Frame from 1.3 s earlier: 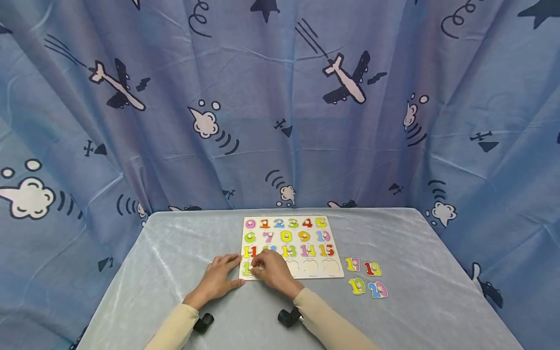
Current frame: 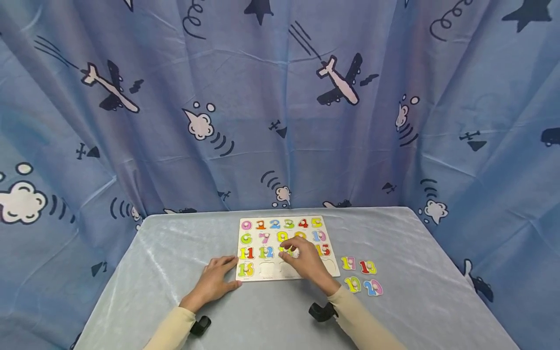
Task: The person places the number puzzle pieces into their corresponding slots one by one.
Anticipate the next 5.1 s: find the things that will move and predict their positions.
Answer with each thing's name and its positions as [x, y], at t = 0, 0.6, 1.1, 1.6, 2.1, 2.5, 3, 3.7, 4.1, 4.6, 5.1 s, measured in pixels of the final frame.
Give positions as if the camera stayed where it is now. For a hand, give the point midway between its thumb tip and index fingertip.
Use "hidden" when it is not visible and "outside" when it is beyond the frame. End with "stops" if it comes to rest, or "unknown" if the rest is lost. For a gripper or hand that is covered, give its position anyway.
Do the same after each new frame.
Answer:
yellow and pink number 17 piece: [348, 263] [348, 263] [348, 263] [349, 264] [342, 258] [323, 255] [296, 261] [272, 267] [268, 269] stops
right hand: [290, 251] [338, 248] [358, 257] [360, 263] [354, 258] [332, 257] [307, 261] [283, 266] [279, 267] [283, 261] [318, 249]

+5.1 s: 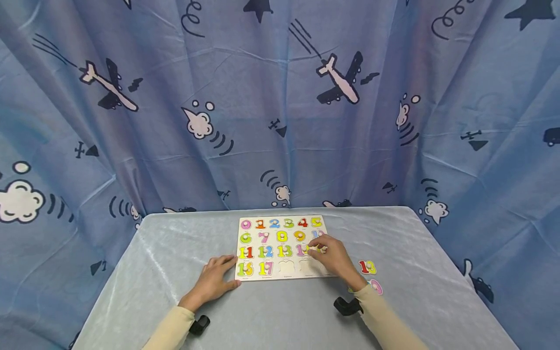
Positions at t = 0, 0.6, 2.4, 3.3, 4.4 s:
red and yellow number 18 piece: [367, 267] hidden [346, 252] [298, 263] [287, 267]
right hand: [318, 249] [357, 250] [358, 252] [310, 264] [299, 267]

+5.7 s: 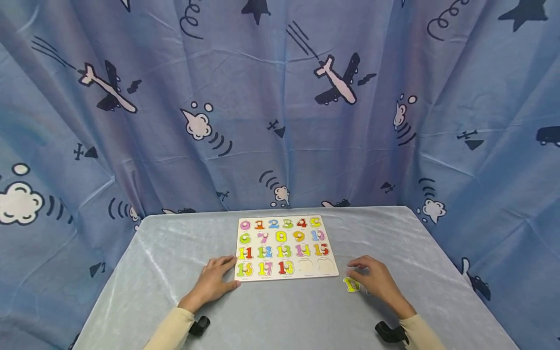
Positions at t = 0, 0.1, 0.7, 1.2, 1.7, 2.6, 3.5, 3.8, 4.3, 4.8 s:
yellow and green number 19 piece: [351, 284] [351, 284] [351, 284] [337, 269] [313, 267] [306, 266] stops
right hand: [356, 268] [360, 270] [361, 281] [345, 268] [322, 267] [317, 264] [366, 267] [373, 276] [374, 282] [381, 285]

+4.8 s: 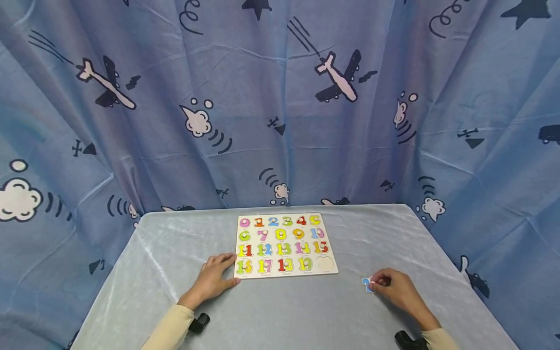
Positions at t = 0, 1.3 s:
blue and pink number 20 piece: [370, 284] [325, 262]
right hand: [380, 283] [335, 260]

